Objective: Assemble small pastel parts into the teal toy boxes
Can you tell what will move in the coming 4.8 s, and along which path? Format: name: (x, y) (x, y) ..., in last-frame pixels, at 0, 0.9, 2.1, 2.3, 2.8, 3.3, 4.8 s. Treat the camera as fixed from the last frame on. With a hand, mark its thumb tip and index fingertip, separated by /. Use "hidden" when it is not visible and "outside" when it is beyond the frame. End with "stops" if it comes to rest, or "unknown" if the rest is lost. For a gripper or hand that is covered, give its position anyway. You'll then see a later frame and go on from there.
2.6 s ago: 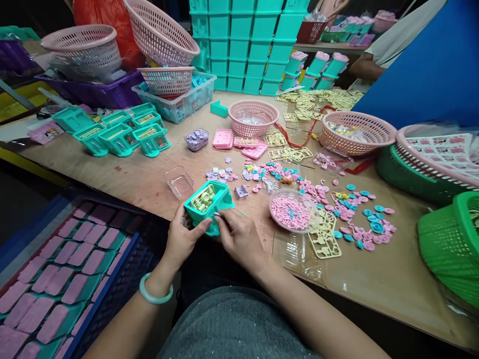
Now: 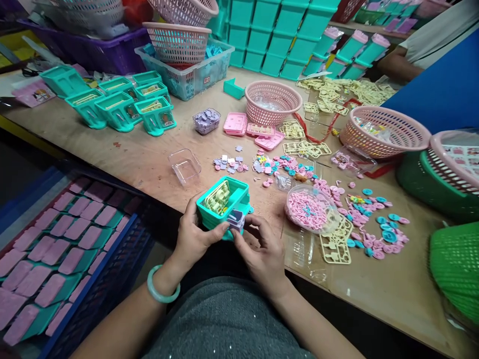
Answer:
small lavender block part: (236, 219) (237, 235) (233, 230) (232, 228) (232, 230) (232, 230) (219, 205)
left hand: (228, 222)/(211, 194) (227, 235)/(214, 199) (240, 242)/(215, 198) (237, 243)/(213, 196) (231, 241)/(210, 196) (232, 240)/(213, 197) (210, 199)/(209, 190)
right hand: (235, 229)/(240, 220) (233, 246)/(237, 229) (242, 234)/(231, 210) (241, 231)/(233, 207) (238, 233)/(233, 208) (240, 232)/(233, 210) (258, 208)/(255, 213)

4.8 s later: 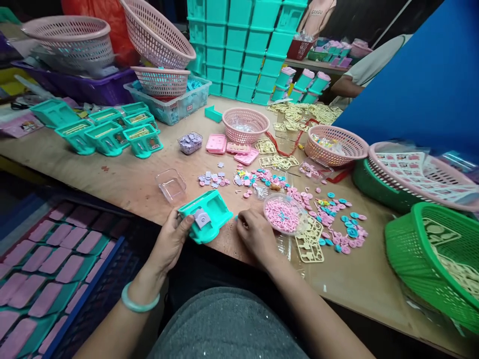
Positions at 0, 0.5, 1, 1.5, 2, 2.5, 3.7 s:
teal toy box with yellow sprue inside: (206, 215) (214, 219) (215, 220) (214, 218) (213, 216) (214, 209) (220, 212)
small lavender block part: (201, 218) (220, 226) (223, 229) (224, 228) (221, 227) (221, 219) (220, 230)
left hand: (194, 214)/(195, 206) (213, 223)/(206, 210) (219, 228)/(206, 209) (221, 230)/(206, 210) (214, 225)/(204, 208) (217, 220)/(204, 201) (215, 234)/(205, 197)
right hand: (240, 219)/(237, 224) (230, 230)/(229, 234) (234, 235)/(231, 238) (234, 236)/(231, 239) (230, 234)/(228, 236) (234, 231)/(232, 223) (233, 225)/(234, 193)

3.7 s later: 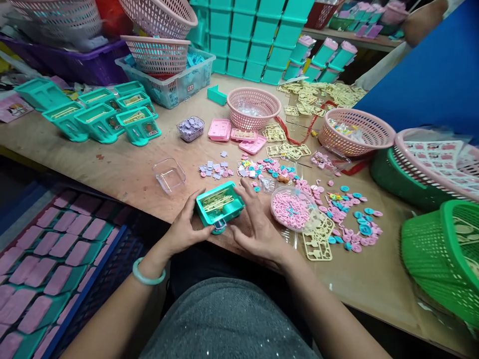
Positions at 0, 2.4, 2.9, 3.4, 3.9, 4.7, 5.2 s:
teal toy box with yellow sprue inside: (220, 205) (207, 208) (210, 205) (199, 204) (199, 201) (209, 202) (209, 203)
small lavender block part: (220, 225) (209, 227) (214, 223) (203, 215) (200, 210) (219, 213) (220, 213)
left hand: (215, 230)/(205, 190) (206, 234)/(186, 193) (207, 225)/(194, 197) (191, 208)/(188, 195) (185, 203)/(188, 193) (209, 209)/(199, 198) (212, 211)/(201, 201)
right hand: (235, 220)/(236, 187) (250, 205)/(249, 187) (251, 190)/(247, 191) (242, 196)/(237, 198) (232, 198)/(227, 201) (228, 217)/(226, 218) (231, 218)/(228, 218)

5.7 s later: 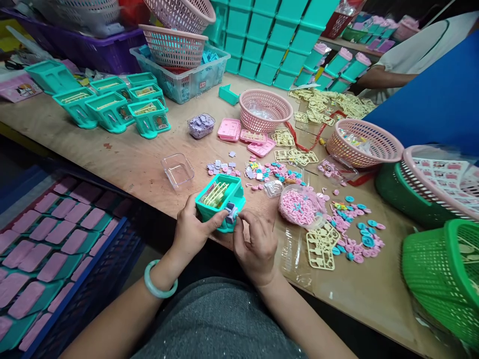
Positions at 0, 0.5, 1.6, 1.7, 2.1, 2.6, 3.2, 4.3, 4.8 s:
small lavender block part: (231, 212) (228, 213) (224, 217) (223, 217) (226, 217) (227, 222) (273, 245) (257, 252) (261, 265)
left hand: (225, 212)/(211, 199) (221, 209)/(209, 194) (221, 221)/(206, 194) (221, 221)/(203, 190) (221, 219)/(207, 189) (223, 221)/(208, 193) (221, 232)/(198, 197) (252, 241)/(257, 244) (255, 255)/(253, 261)
right hand: (240, 221)/(234, 217) (238, 220)/(232, 221) (256, 222)/(254, 225) (253, 220)/(255, 221) (219, 224)/(224, 226) (223, 226)/(227, 230) (264, 256)/(256, 236) (264, 256)/(252, 247) (266, 266)/(256, 270)

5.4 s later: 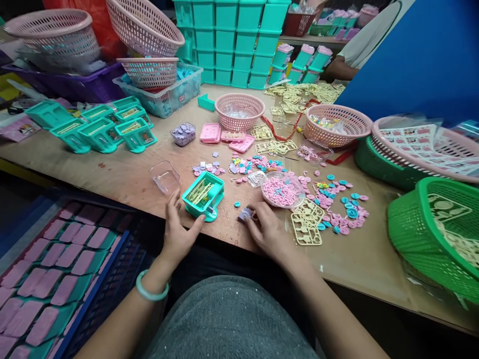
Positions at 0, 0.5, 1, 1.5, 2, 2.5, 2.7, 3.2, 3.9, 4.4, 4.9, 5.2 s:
teal toy box with yellow sprue inside: (203, 195) (207, 196) (209, 197) (202, 203) (204, 203) (199, 204) (201, 208) (204, 209) (204, 208) (200, 203) (196, 203) (195, 206)
small lavender block part: (245, 214) (247, 204) (247, 204) (247, 204) (247, 204) (246, 204) (243, 208) (245, 206) (249, 203) (245, 203) stops
left hand: (203, 218)/(183, 194) (211, 219)/(195, 201) (213, 214)/(197, 197) (209, 213)/(191, 202) (210, 211)/(195, 198) (192, 202)/(189, 194) (193, 204)/(191, 198) (202, 209)/(196, 200) (209, 214)/(196, 201) (196, 203)/(191, 194) (189, 203)/(187, 196) (190, 207)/(187, 199)
right hand: (246, 217)/(244, 212) (217, 213)/(216, 221) (220, 213)/(216, 221) (217, 215)/(216, 222) (215, 214)/(214, 217) (240, 206)/(246, 196) (245, 208)/(244, 206) (234, 209)/(232, 205) (219, 217)/(219, 218) (248, 212)/(243, 204) (248, 215)/(244, 209) (247, 212)/(248, 207)

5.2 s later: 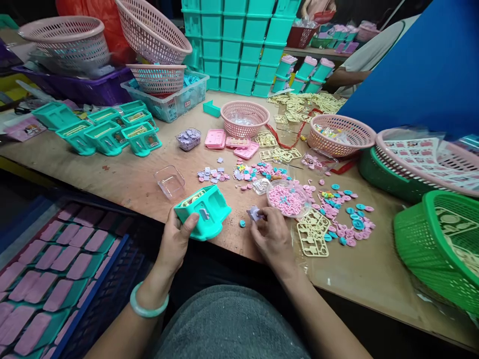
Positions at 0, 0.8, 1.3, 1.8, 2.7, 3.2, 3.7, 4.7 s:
teal toy box with yellow sprue inside: (202, 211) (205, 213) (206, 212) (207, 212) (212, 216) (211, 213) (215, 215) (219, 218)
small lavender block part: (254, 213) (216, 217) (214, 219) (214, 220) (216, 236) (213, 233) stops
left hand: (198, 212)/(193, 203) (207, 220)/(196, 207) (204, 221)/(195, 206) (202, 224)/(194, 207) (218, 252)/(195, 202) (215, 245)/(197, 200) (219, 247)/(195, 200) (219, 244)/(201, 201)
right hand: (255, 219)/(255, 214) (218, 228)/(220, 222) (212, 230)/(209, 229) (210, 232)/(208, 234) (221, 242)/(216, 216) (219, 235)/(216, 216) (225, 232)/(214, 218) (234, 232)/(222, 230)

